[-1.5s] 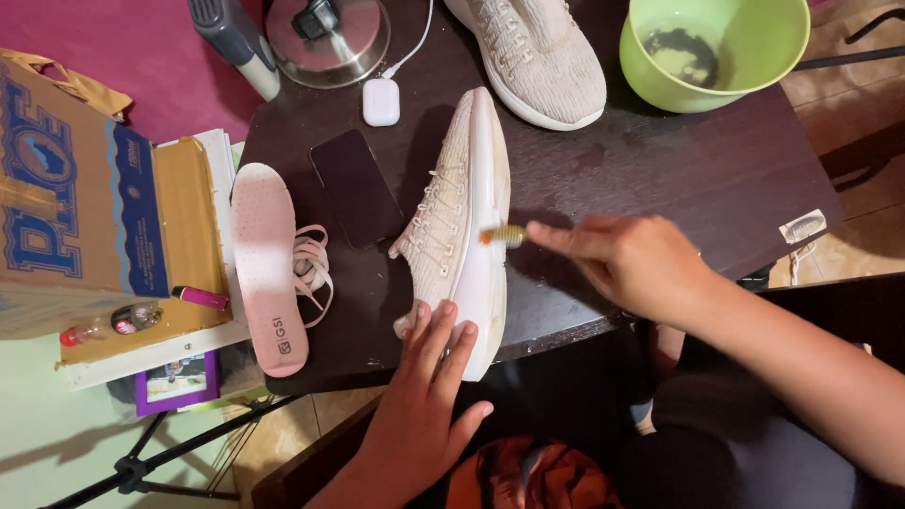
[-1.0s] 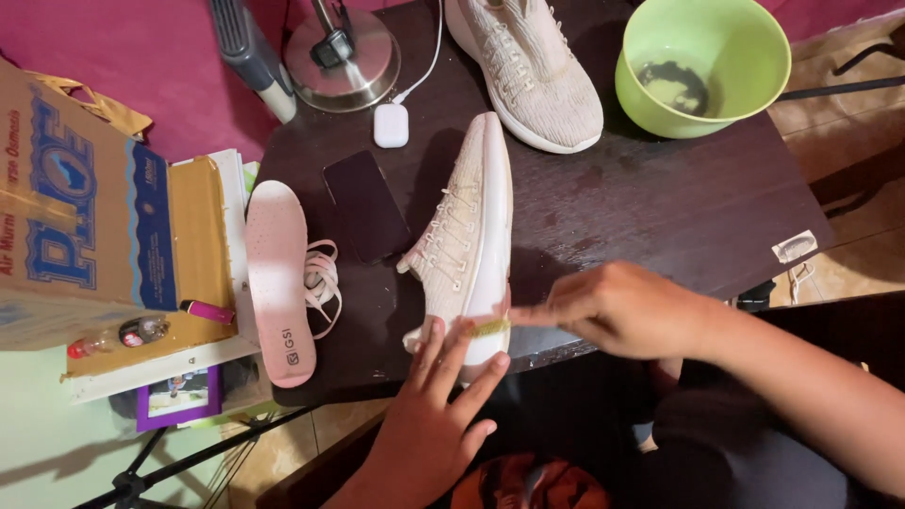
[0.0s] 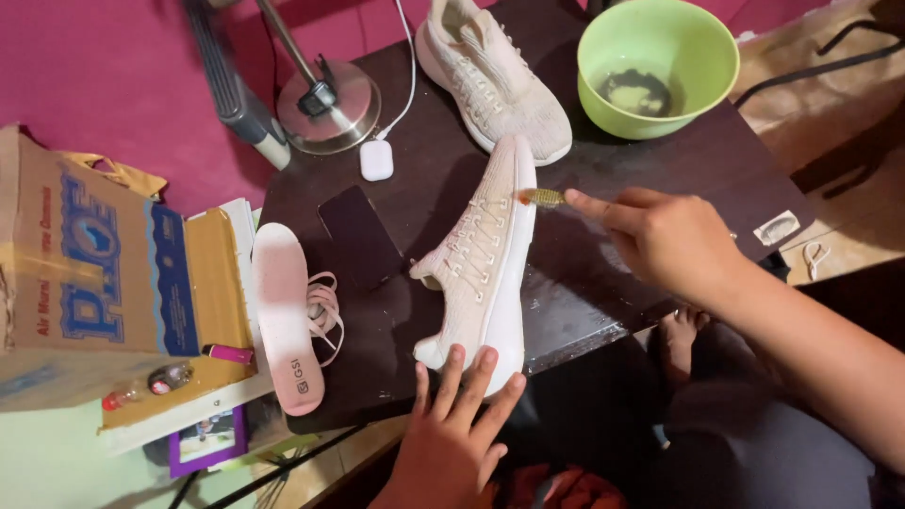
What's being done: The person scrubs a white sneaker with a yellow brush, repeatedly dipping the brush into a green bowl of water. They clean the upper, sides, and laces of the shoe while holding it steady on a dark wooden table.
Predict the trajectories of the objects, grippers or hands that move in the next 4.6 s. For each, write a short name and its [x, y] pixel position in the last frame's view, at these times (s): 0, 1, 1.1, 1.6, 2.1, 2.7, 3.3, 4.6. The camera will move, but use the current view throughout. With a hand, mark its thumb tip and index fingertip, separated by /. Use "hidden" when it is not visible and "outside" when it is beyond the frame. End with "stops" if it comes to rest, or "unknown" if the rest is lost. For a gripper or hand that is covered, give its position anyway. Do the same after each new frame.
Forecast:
white knit sneaker: [485, 264] [502, 270] [504, 270] [491, 290] [483, 284] [480, 279] [483, 280] [489, 276]
yellow toothbrush: [559, 198] [561, 220] [560, 219] [569, 214] [587, 202] [566, 184] [555, 217] [560, 184]
left hand: [501, 454]/[521, 379] [507, 409]/[483, 344] [523, 414]/[489, 342] [483, 425]/[493, 372] [495, 423]/[489, 371] [491, 420]/[491, 371] [489, 414]/[495, 369] [508, 432]/[499, 370]
right hand: [614, 224]/[573, 193] [606, 238]/[570, 213] [606, 239]/[569, 214] [619, 238]/[583, 208] [620, 231]/[596, 198] [609, 190]/[575, 182] [580, 217]/[569, 216] [565, 169]/[598, 166]

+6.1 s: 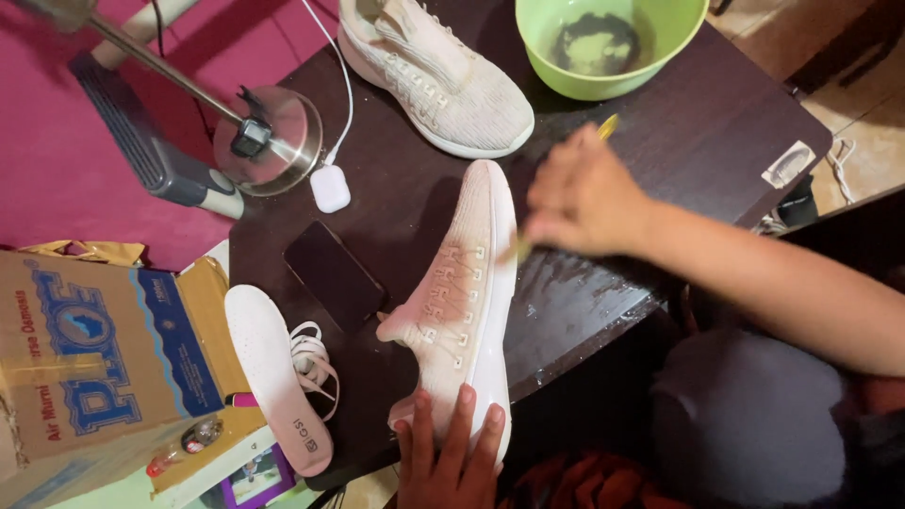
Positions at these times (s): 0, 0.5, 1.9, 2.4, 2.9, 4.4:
yellow toothbrush: [525, 243] [525, 253] [522, 282] [522, 208] [524, 277] [521, 229]
left hand: [499, 461]/[497, 411] [497, 459]/[495, 410] [508, 479]/[503, 417] [505, 475]/[499, 418] [486, 460]/[497, 416] [477, 456]/[499, 414]
right hand: [525, 237]/[553, 218] [502, 288]/[559, 225] [497, 326]/[531, 261] [524, 202]/[565, 183] [510, 290]/[545, 250] [518, 218]/[535, 218]

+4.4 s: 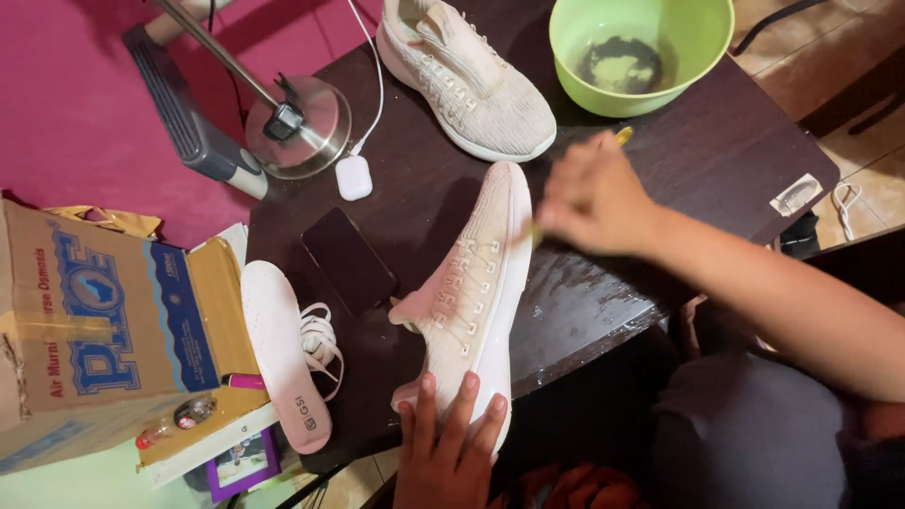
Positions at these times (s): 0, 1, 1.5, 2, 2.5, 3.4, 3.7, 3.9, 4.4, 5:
white knit sneaker: [471, 304] [475, 304] [472, 302] [470, 303] [467, 304] [454, 308] [453, 304] [454, 304] [447, 303] [437, 300]
yellow toothbrush: [537, 229] [534, 285] [528, 299] [537, 231] [529, 265] [516, 329] [517, 311] [513, 361] [530, 289] [503, 346]
left hand: [476, 442]/[501, 403] [493, 447]/[502, 404] [484, 440]/[504, 405] [485, 438]/[498, 405] [524, 481]/[496, 403] [473, 442]/[483, 399] [480, 444]/[490, 408] [475, 440]/[492, 406] [493, 438]/[490, 427] [458, 439]/[464, 434]
right hand: [537, 218]/[551, 221] [514, 321]/[537, 259] [508, 337]/[531, 273] [543, 222]/[575, 213] [529, 256]/[554, 237] [518, 337]/[540, 315] [523, 319]/[550, 311] [517, 372]/[533, 363] [538, 303]/[559, 293] [511, 360]/[484, 354]

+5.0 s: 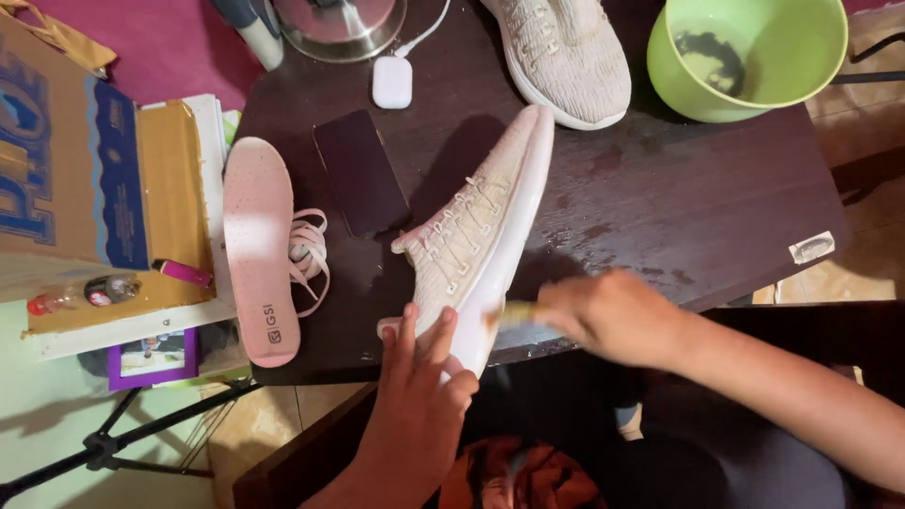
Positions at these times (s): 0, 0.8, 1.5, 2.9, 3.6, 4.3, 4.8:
white knit sneaker: [472, 245] [495, 256] [508, 262] stops
yellow toothbrush: [530, 311] [598, 224] [603, 207] [621, 173] [595, 224] [589, 236] [632, 153]
left hand: [456, 392]/[467, 390] [497, 418]/[492, 368] [490, 424]/[514, 379] [510, 455]/[522, 386] [515, 453]/[520, 383] stops
right hand: [537, 328]/[506, 314] [602, 230]/[629, 231] [606, 212]/[635, 216] [609, 189]/[645, 193] [579, 255]/[614, 210] [576, 268]/[608, 229] [612, 178]/[656, 169]

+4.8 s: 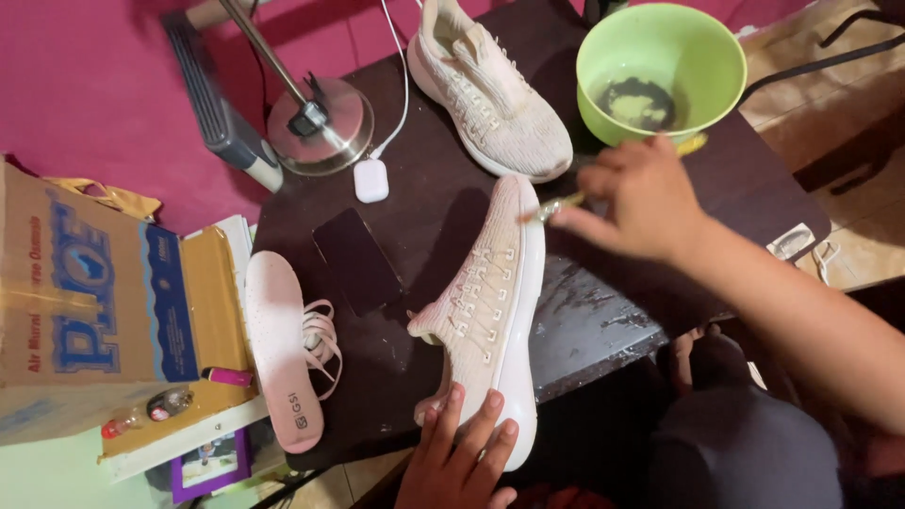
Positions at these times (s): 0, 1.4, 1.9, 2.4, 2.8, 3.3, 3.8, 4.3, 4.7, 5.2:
white knit sneaker: [488, 314] [471, 329] [476, 361] [478, 390] [481, 428] [486, 445] [483, 435] [485, 425] [481, 421] [478, 418]
yellow toothbrush: [568, 202] [646, 234] [638, 229] [654, 312] [644, 395] [643, 489] [669, 395] [680, 367] [626, 457] [634, 426]
left hand: [516, 499]/[513, 425] [467, 480]/[475, 403] [503, 383]/[449, 345] [492, 435]/[490, 460] [523, 507]/[441, 447] outside/[450, 457] [541, 502]/[458, 444] [534, 489]/[454, 435] [532, 484]/[452, 430] [521, 478]/[445, 430]
right hand: [553, 228]/[597, 209] [663, 237]/[607, 237] [652, 232]/[680, 260] [695, 347]/[679, 306] [640, 469]/[689, 361] outside/[662, 432] [642, 456]/[726, 388] [642, 410]/[711, 350] outside/[661, 429] [577, 486]/[668, 409]

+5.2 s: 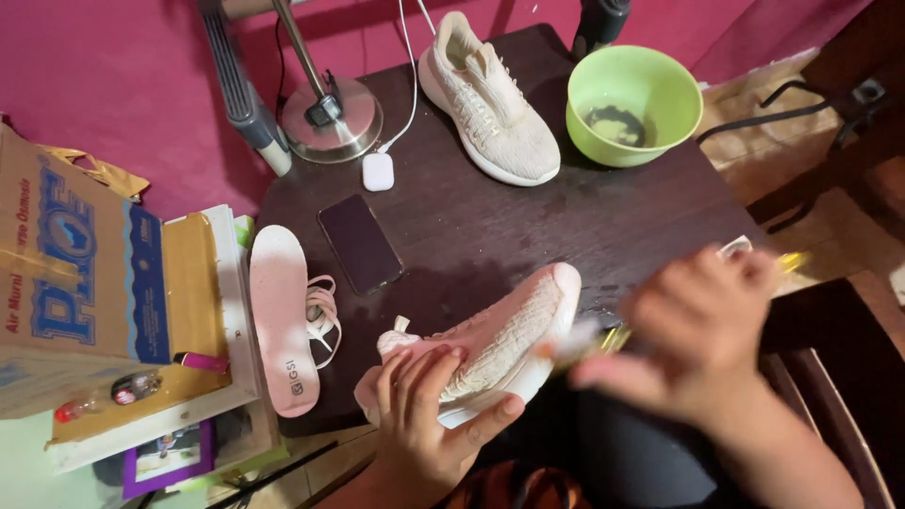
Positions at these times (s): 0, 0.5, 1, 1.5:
white knit sneaker: [484, 351] [483, 352] [478, 317] [467, 309]
yellow toothbrush: [615, 339] [627, 302] [592, 269] [573, 265]
left hand: [517, 401]/[456, 358] [503, 390]/[507, 385] [499, 397]/[506, 348] [499, 448]/[503, 363]
right hand: [571, 382]/[640, 330] [580, 330]/[646, 300] [565, 294]/[548, 230] [527, 283]/[559, 283]

